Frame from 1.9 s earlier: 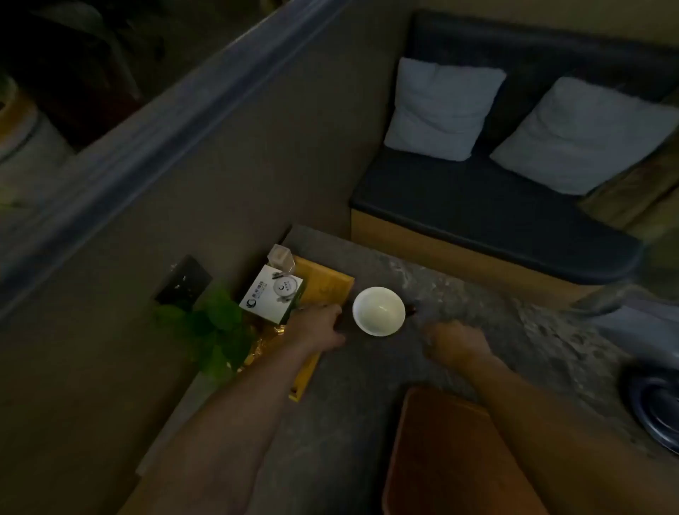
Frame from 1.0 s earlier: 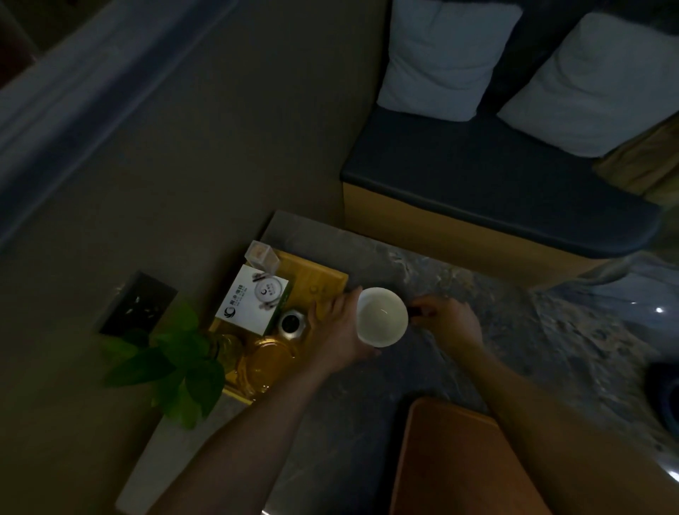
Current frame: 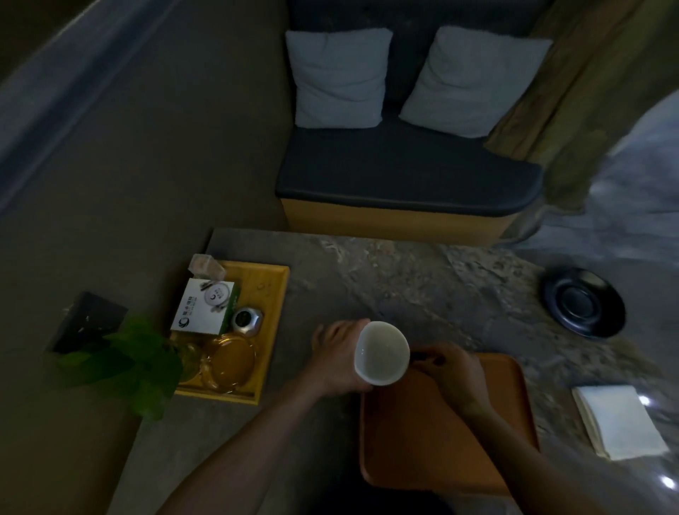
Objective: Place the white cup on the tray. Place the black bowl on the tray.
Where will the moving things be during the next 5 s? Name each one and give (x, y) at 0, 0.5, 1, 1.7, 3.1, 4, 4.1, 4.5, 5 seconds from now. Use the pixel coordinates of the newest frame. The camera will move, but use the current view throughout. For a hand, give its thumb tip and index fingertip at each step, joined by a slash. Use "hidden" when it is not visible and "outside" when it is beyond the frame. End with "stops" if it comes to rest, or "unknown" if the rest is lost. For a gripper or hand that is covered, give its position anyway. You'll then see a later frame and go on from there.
white cup: (382, 353) (393, 369) stops
left hand: (381, 386)/(371, 320) (380, 397)/(386, 329) (377, 396)/(384, 330) (378, 416)/(356, 381) (536, 405)/(527, 381) (543, 326)/(528, 283) (550, 327)/(530, 276) (575, 330)/(543, 270) (579, 340)/(544, 277)
right hand: (415, 365)/(410, 355) (423, 394)/(420, 381) (421, 395)/(419, 383) (463, 432)/(461, 421) outside (628, 342)/(631, 300) (617, 341)/(626, 289) (606, 340)/(618, 288) (618, 344)/(624, 290)

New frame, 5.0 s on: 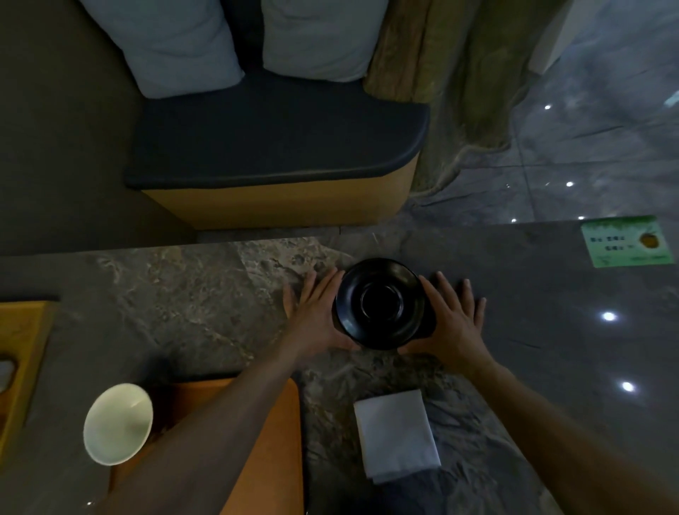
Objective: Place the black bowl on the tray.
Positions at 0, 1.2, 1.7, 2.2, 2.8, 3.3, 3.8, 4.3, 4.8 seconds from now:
shallow black bowl: (380, 303) (308, 465) (240, 503) (234, 479) (239, 461) (241, 454) stops
left hand: (364, 346)/(341, 271) outside/(259, 427) outside/(197, 461) outside/(190, 436) (230, 512)/(189, 427) outside/(181, 437) (228, 509)/(182, 434) outside/(201, 474) outside/(294, 510)
right hand: (397, 350)/(422, 277) outside/(351, 409) outside/(289, 440) outside/(278, 429) (256, 512)/(285, 419) outside/(290, 433) (258, 509)/(293, 428) outside/(307, 460) (363, 514)/(371, 487)

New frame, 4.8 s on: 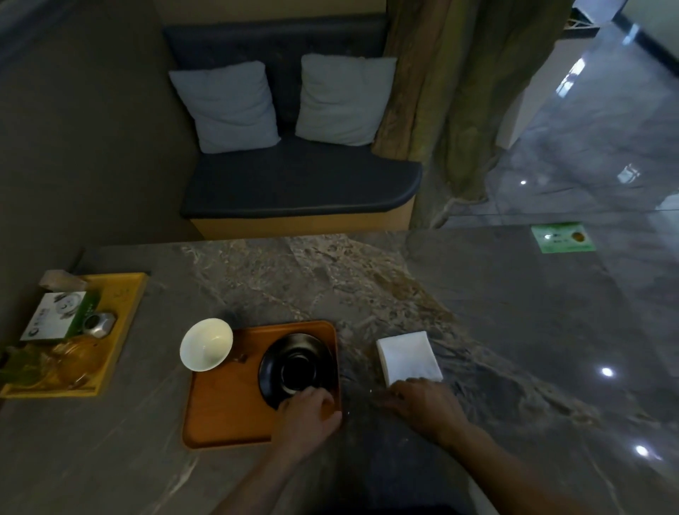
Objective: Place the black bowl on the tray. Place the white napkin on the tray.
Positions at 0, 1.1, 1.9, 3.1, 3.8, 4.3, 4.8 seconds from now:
folded white napkin: (408, 359) (409, 362) (413, 371) (236, 440) (188, 434) (203, 418) (210, 410)
left hand: (344, 407)/(337, 401) (393, 358)/(375, 336) (390, 379)/(385, 367) (207, 413)/(205, 409) (168, 407)/(169, 399) (181, 414)/(184, 395) (196, 414)/(191, 388)
right hand: (389, 394)/(392, 387) (427, 364)/(415, 324) (430, 378)/(434, 366) (262, 402)/(277, 386) (215, 404)/(223, 396) (226, 403)/(234, 387) (225, 419)/(242, 380)

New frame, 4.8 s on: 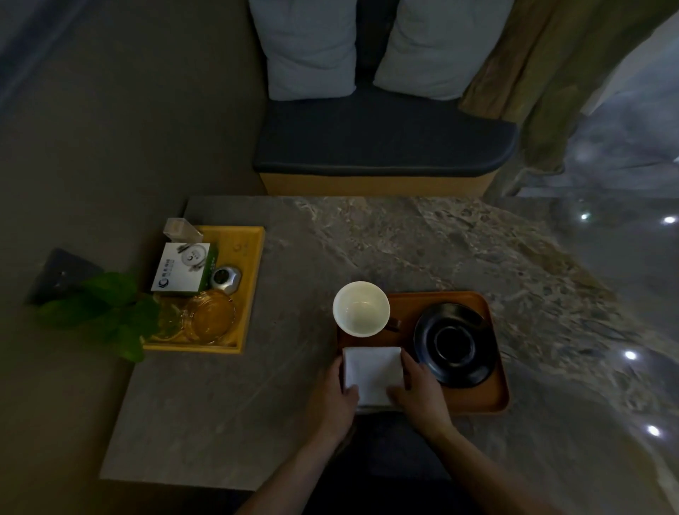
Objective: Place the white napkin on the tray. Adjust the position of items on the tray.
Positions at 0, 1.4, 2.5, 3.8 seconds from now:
left hand: (357, 380)/(342, 352) (358, 404)/(353, 378) (341, 338)/(338, 277) (355, 339)/(348, 283)
right hand: (389, 387)/(397, 348) (393, 402)/(400, 363) (378, 347)/(389, 291) (373, 337)/(384, 288)

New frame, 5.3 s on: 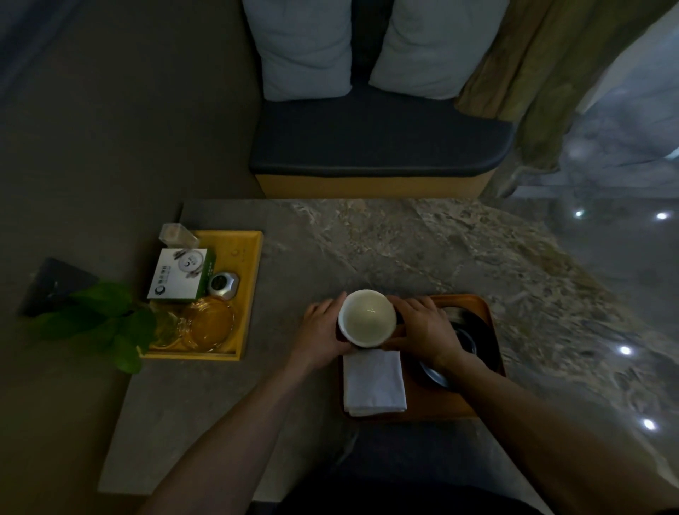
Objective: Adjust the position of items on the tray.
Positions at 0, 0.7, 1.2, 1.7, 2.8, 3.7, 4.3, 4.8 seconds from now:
shallow black bowl: (468, 340) (468, 340) (468, 340) (468, 340) (459, 353) (456, 353) stops
left hand: (362, 345)/(342, 291) (360, 385)/(349, 358) (404, 391)/(394, 365) (438, 387)/(413, 335) (439, 388)/(407, 330) stops
right hand: (379, 344)/(388, 294) (435, 369)/(441, 341) (490, 380)/(485, 357) (498, 381)/(499, 326) (481, 388)/(490, 328) stops

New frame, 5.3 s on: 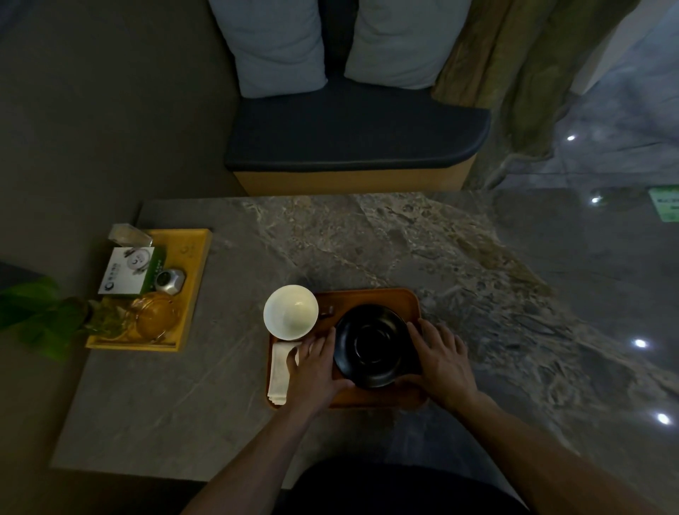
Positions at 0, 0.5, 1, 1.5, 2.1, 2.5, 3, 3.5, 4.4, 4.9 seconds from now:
left hand: (355, 379)/(331, 325) (354, 378)/(331, 325) (337, 391)/(317, 341) (281, 414)/(278, 370) (267, 403)/(269, 357) (275, 398)/(281, 350) (278, 403)/(284, 357) (277, 407)/(281, 364) (281, 400)/(282, 358) (281, 401)/(283, 358)
right hand: (394, 376)/(412, 320) (395, 376)/(412, 320) (398, 385)/(413, 343) (354, 405)/(365, 379) (308, 404)/(316, 356) (303, 399)/(310, 351) (309, 398)/(312, 355) (320, 404)/(314, 363) (304, 392)/(305, 347) (308, 399)/(307, 351)

